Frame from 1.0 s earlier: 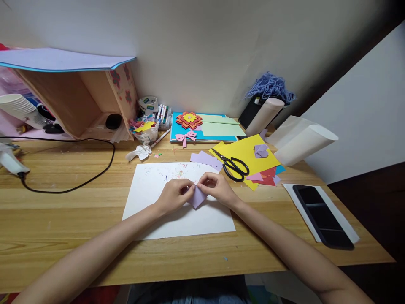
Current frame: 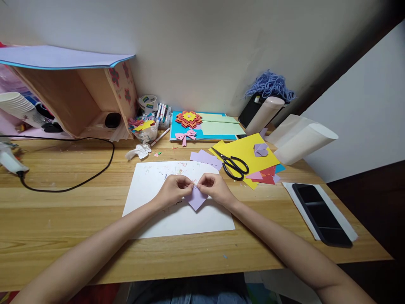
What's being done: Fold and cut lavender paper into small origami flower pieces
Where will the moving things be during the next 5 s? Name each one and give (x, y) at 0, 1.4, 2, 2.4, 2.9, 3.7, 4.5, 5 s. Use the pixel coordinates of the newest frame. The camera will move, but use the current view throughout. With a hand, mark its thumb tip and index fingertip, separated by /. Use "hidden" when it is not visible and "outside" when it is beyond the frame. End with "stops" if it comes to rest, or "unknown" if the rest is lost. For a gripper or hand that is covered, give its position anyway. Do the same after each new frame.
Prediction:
lavender origami paper: (196, 198) (195, 196) (196, 197) (197, 196) (192, 186) (196, 177) (194, 177) (198, 171)
left hand: (194, 187)/(195, 189) (193, 187)/(191, 188) (193, 186)/(195, 187) (198, 187)/(197, 186) (188, 173)/(187, 180) (194, 181)/(196, 172) (190, 180)/(187, 165) (192, 178)/(191, 172)
right hand: (197, 187)/(200, 188) (196, 184)/(199, 187) (197, 186)/(201, 187) (197, 184)/(201, 187) (195, 190)/(195, 191) (199, 179)/(202, 183) (200, 184)/(199, 174) (206, 170)/(204, 172)

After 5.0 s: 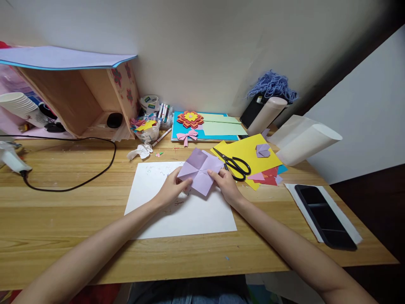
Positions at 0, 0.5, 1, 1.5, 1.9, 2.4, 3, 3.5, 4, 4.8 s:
left hand: (194, 179)/(193, 172) (189, 171)/(191, 181) (191, 174)/(186, 160) (199, 187)/(200, 169) (197, 185)/(200, 174) (195, 183)/(198, 182) (195, 183)/(198, 175) (195, 182)/(199, 179) (192, 182)/(198, 179) (193, 181)/(191, 184)
right hand: (208, 170)/(205, 173) (203, 180)/(198, 174) (206, 173)/(201, 173) (204, 177)/(199, 169) (202, 181)/(199, 168) (201, 181)/(201, 169) (202, 183)/(209, 172) (201, 183)/(207, 175) (200, 184)/(199, 177) (201, 181)/(199, 177)

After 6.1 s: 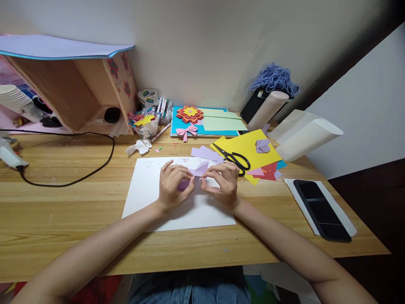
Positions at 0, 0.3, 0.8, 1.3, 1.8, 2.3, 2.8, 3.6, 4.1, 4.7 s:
lavender origami paper: (197, 171) (197, 170) (198, 168) (203, 170) (200, 183) (191, 169) (192, 170) (192, 172) (192, 170) (194, 177)
left hand: (193, 178)/(192, 181) (190, 177)/(189, 180) (190, 174)/(191, 173) (189, 174)/(194, 173) (198, 179)/(194, 159) (187, 166)/(179, 153) (195, 179)/(199, 168) (193, 177)/(196, 177) (194, 180)/(197, 179) (192, 178)/(194, 176)
right hand: (203, 175)/(204, 177) (206, 174)/(206, 175) (209, 171)/(211, 166) (210, 166)/(220, 161) (207, 172)/(206, 176) (204, 172)/(205, 160) (200, 179)/(200, 169) (200, 178)/(199, 173) (205, 177)/(204, 178) (204, 177)/(203, 178)

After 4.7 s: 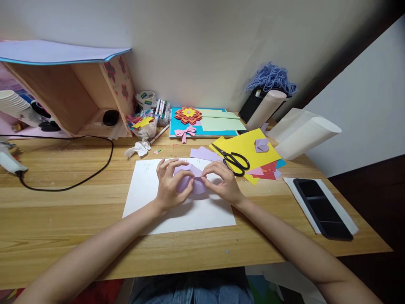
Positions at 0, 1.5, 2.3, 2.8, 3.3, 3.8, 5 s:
left hand: (191, 180)/(194, 177) (191, 167)/(183, 161) (195, 177)/(195, 165) (196, 179)/(196, 167) (192, 169)/(193, 165) (192, 172)/(196, 165) (195, 176)/(189, 165)

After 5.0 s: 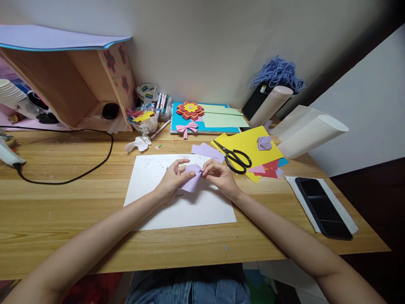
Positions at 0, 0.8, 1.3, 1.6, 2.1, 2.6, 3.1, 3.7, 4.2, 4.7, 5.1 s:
lavender origami paper: (192, 177) (198, 173) (203, 164) (203, 168) (198, 174) (195, 175) (192, 179) (189, 179) (189, 177) (200, 168) (198, 172)
left hand: (196, 172)/(189, 162) (195, 173)/(191, 167) (198, 175)/(198, 165) (194, 174)/(188, 166) (196, 179)/(197, 170) (193, 177)/(195, 172) (195, 180)/(198, 178) (190, 176)/(194, 176) (183, 168)/(184, 171) (197, 179)/(193, 159) (196, 177)/(197, 165)
right hand: (202, 176)/(204, 176) (196, 181)/(204, 165) (212, 165)/(223, 152) (212, 164)/(222, 148) (206, 170)/(211, 166) (203, 177)/(200, 172) (202, 179)/(200, 179) (211, 168)/(212, 169) (195, 180)/(202, 175) (209, 167)/(210, 163) (203, 178)/(203, 168)

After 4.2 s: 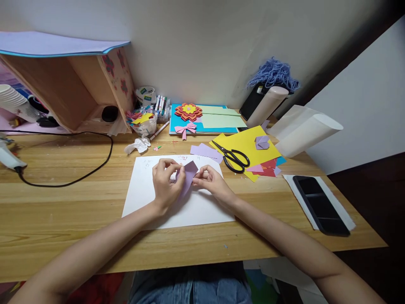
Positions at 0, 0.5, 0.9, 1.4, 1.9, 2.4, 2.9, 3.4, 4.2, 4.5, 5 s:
lavender origami paper: (188, 177) (199, 168) (197, 172) (196, 173) (194, 172) (192, 174) (194, 174) stops
left hand: (183, 168)/(183, 171) (196, 179)/(192, 159) (195, 177)/(196, 165) (193, 177)/(195, 169) (193, 177)/(193, 174) (195, 179)/(198, 178) (193, 178)/(196, 177) (193, 179)/(194, 170) stops
right hand: (194, 180)/(201, 175) (208, 167)/(209, 163) (202, 178)/(202, 168) (201, 176)/(203, 166) (202, 175)/(201, 168) (203, 177)/(203, 178) (208, 171)/(208, 170) (205, 176)/(205, 178) (201, 176)/(203, 176) stops

